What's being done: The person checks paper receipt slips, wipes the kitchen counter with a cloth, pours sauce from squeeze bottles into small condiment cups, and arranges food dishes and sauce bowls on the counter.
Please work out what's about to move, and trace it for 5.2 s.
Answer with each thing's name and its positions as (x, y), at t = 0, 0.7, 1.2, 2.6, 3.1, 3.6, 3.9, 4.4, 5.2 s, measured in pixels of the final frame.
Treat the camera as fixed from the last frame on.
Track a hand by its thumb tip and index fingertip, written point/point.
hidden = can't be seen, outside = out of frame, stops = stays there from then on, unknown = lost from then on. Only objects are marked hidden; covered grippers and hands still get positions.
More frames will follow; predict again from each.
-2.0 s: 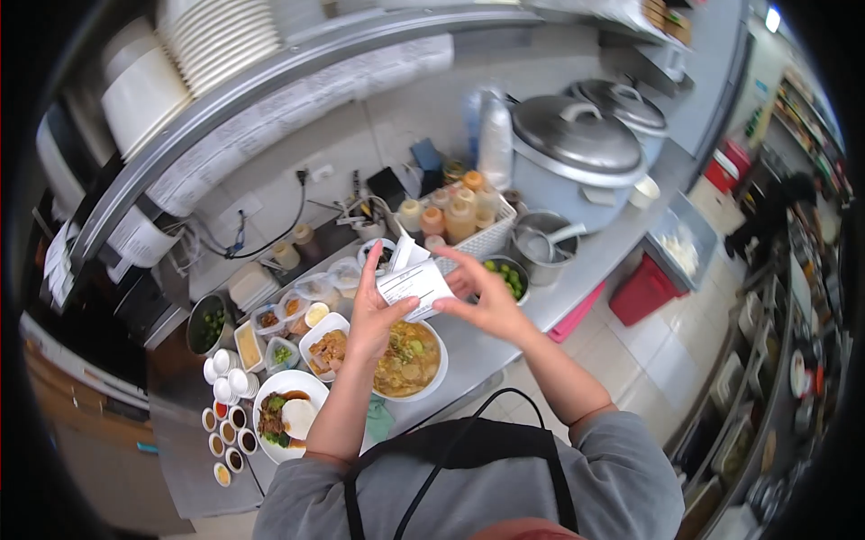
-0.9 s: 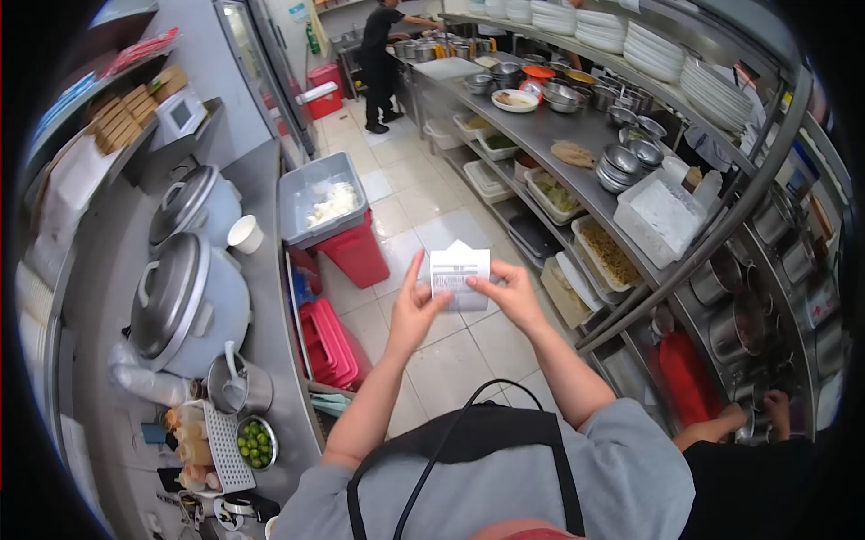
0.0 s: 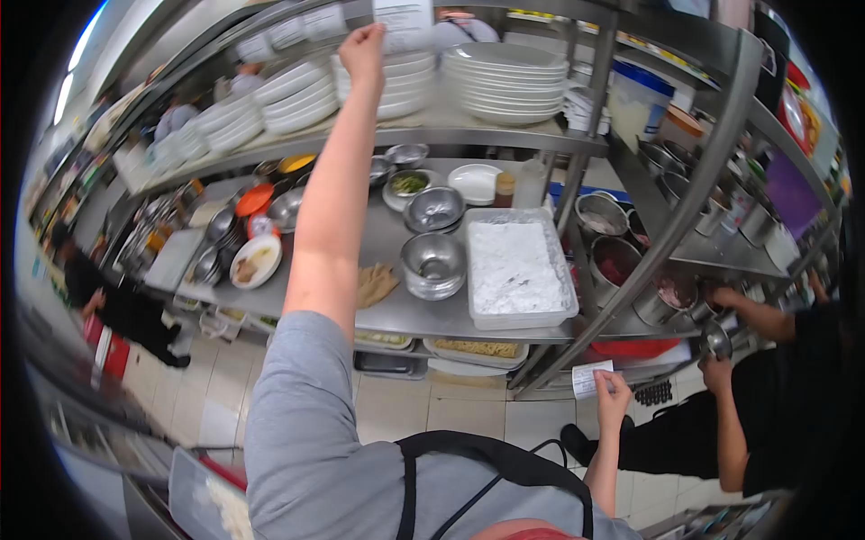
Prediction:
white paper order slip: (592, 379) (677, 469) hidden hidden hidden (821, 344) (820, 305) (837, 240) hidden
left hand: (382, 25)/(381, 26) (623, 303)/(657, 232) unknown
right hand: (598, 375)/(600, 374) (670, 485)/(675, 478) unknown

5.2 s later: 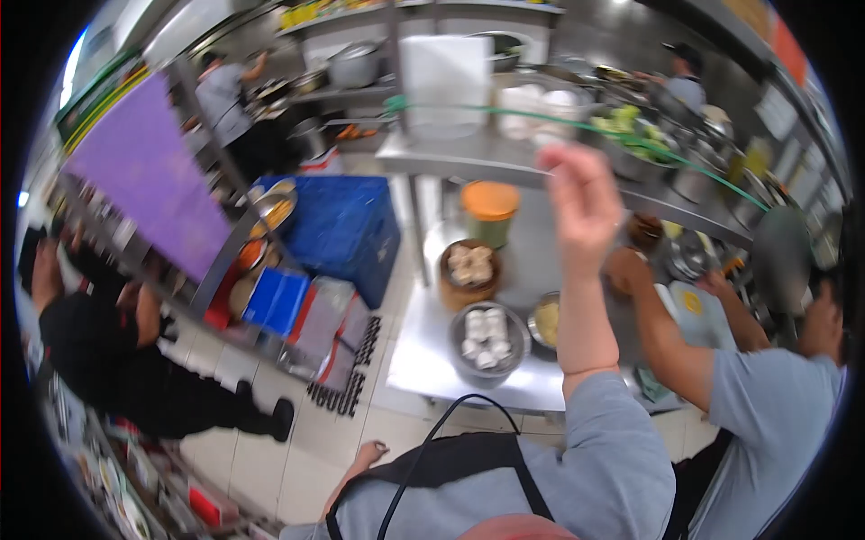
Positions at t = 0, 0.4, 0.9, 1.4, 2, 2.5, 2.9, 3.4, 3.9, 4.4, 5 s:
left hand: (389, 449)/(383, 446) (324, 514)/(321, 514) outside (238, 534)/(240, 537) unknown
right hand: (553, 179)/(554, 158) (245, 471)/(233, 465) (188, 525)/(184, 523) (139, 485)/(137, 485) (117, 494)/(115, 493) (105, 480)/(104, 480) unknown

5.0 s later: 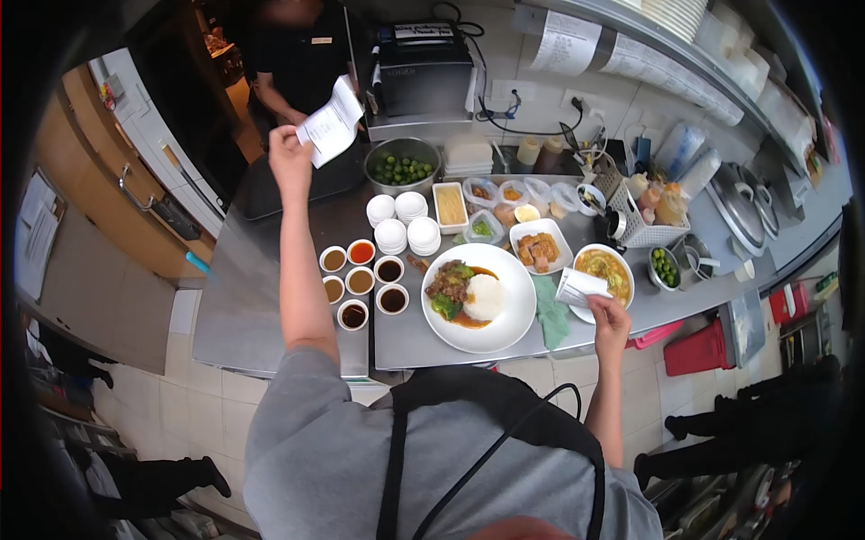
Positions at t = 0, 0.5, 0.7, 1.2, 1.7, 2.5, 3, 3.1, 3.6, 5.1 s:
long curled paper receipt: (331, 123) (274, 70) (307, 54) (357, 57) (355, 65) (375, 66) (375, 97) stops
white paper order slip: (582, 288) (578, 282) (581, 285) (588, 290) (584, 287) (583, 290) (592, 282) (593, 275) (581, 277) (646, 276)
left hand: (302, 144)/(294, 122) (278, 84)/(277, 64) (309, 70)/(302, 52) (359, 77)/(349, 60) (355, 86)/(347, 70) (377, 95)/(381, 79) (404, 143)/(406, 130) (455, 183)/(458, 171) (569, 255)/(577, 262) (642, 271)/(641, 263)

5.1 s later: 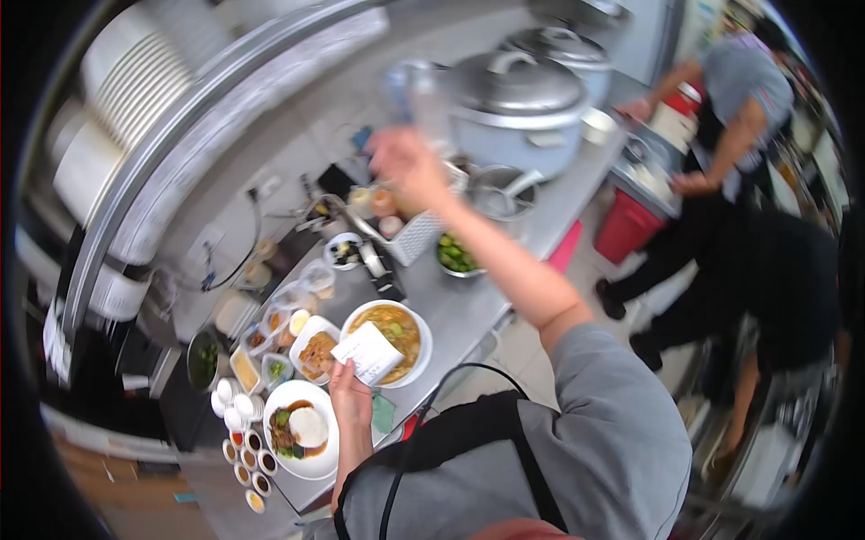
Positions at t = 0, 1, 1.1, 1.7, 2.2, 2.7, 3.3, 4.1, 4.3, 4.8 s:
left hand: (348, 361)/(351, 345) (555, 444)/(557, 438) (570, 448)/(572, 441) (579, 422)/(571, 419) (577, 432)/(570, 428) (465, 528)/(461, 533) (409, 508)/(408, 504) (254, 341)/(254, 330) (196, 291)/(196, 280) (294, 353)/(300, 359)

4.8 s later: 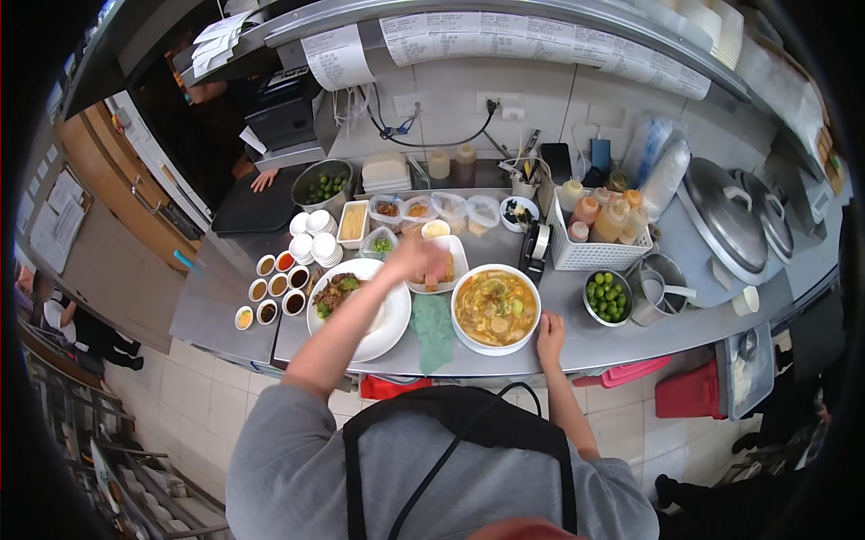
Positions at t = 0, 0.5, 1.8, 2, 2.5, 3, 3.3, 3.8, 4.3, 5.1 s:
white bowl of noodle soup on a saucer: (496, 308) (496, 308) (233, 287) (205, 288) (209, 279) (211, 259) stops
left hand: (444, 251)/(441, 259) (455, 298)/(457, 295) (194, 285)/(202, 286) (176, 288)/(182, 289) (189, 289)/(201, 291) (192, 277)/(197, 281) (240, 300)/(244, 298) (325, 367)/(328, 374) (315, 372)/(322, 377) (329, 346)/(337, 338)
right hand: (545, 317)/(544, 312) (536, 280)/(522, 288) (251, 251)/(252, 260) (215, 257)/(216, 266) (216, 250)/(216, 254) (377, 275)/(385, 268) (513, 382)/(520, 377) (520, 376)/(519, 371) (544, 381)/(542, 381) (371, 350)/(371, 342)

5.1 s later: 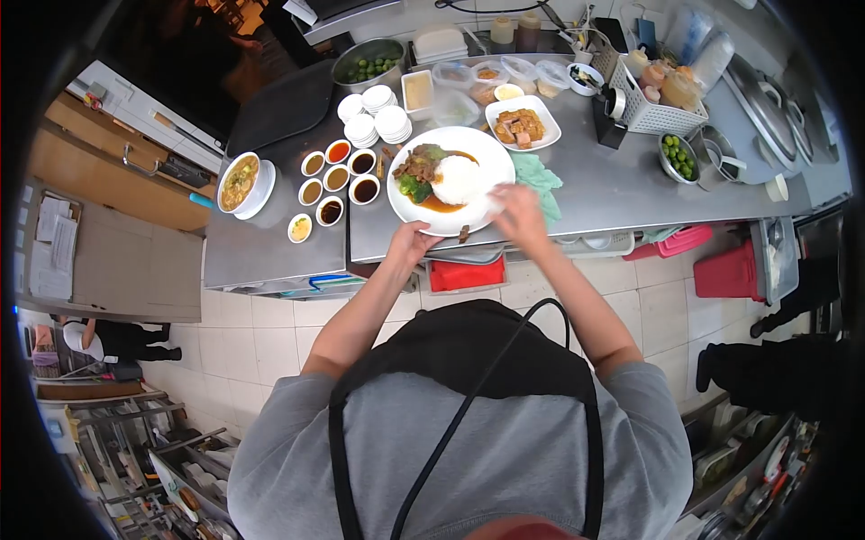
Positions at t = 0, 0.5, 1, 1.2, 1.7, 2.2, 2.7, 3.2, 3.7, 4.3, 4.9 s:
white plate of rice, beef and broccoli: (450, 181) (318, 223) (216, 267) (220, 257) (218, 252) (219, 243) stops
green cloth: (538, 182) (667, 269) (638, 211) (507, 197) (417, 201) (493, 164) (538, 173) (585, 185) stops
dark wooden clothespin: (464, 234) (336, 296) (242, 286) (244, 271) (240, 271) hidden hidden hidden hidden hidden hidden
wooden clothespin: (404, 154) (404, 154) (404, 154) (404, 154) (404, 154) (404, 154) (404, 154) (453, 165) (433, 141) (433, 141) hidden
light wooden clothespin: (380, 167) (380, 167) (380, 167) (380, 167) (380, 167) (380, 167) (380, 167) (380, 167) (391, 158) (405, 146) (433, 128)
left hand: (427, 225)/(429, 215) (300, 281)/(306, 265) (228, 301)/(227, 296) (230, 289)/(230, 285) (224, 282)/(227, 279) (289, 219)/(276, 212) (388, 155)/(389, 148) (451, 169)/(452, 166) (393, 173)/(385, 166) (403, 153)/(403, 145) (434, 138)/(432, 134)
right hand: (496, 210)/(496, 201) (665, 246)/(670, 232) (649, 204)/(652, 194) (516, 201)/(518, 190) (397, 223)/(392, 200) (477, 173)/(477, 157) (676, 232)/(680, 227) (522, 166)/(523, 151) (465, 165)/(471, 153) (472, 159)/(466, 137) (474, 157)/(476, 141)

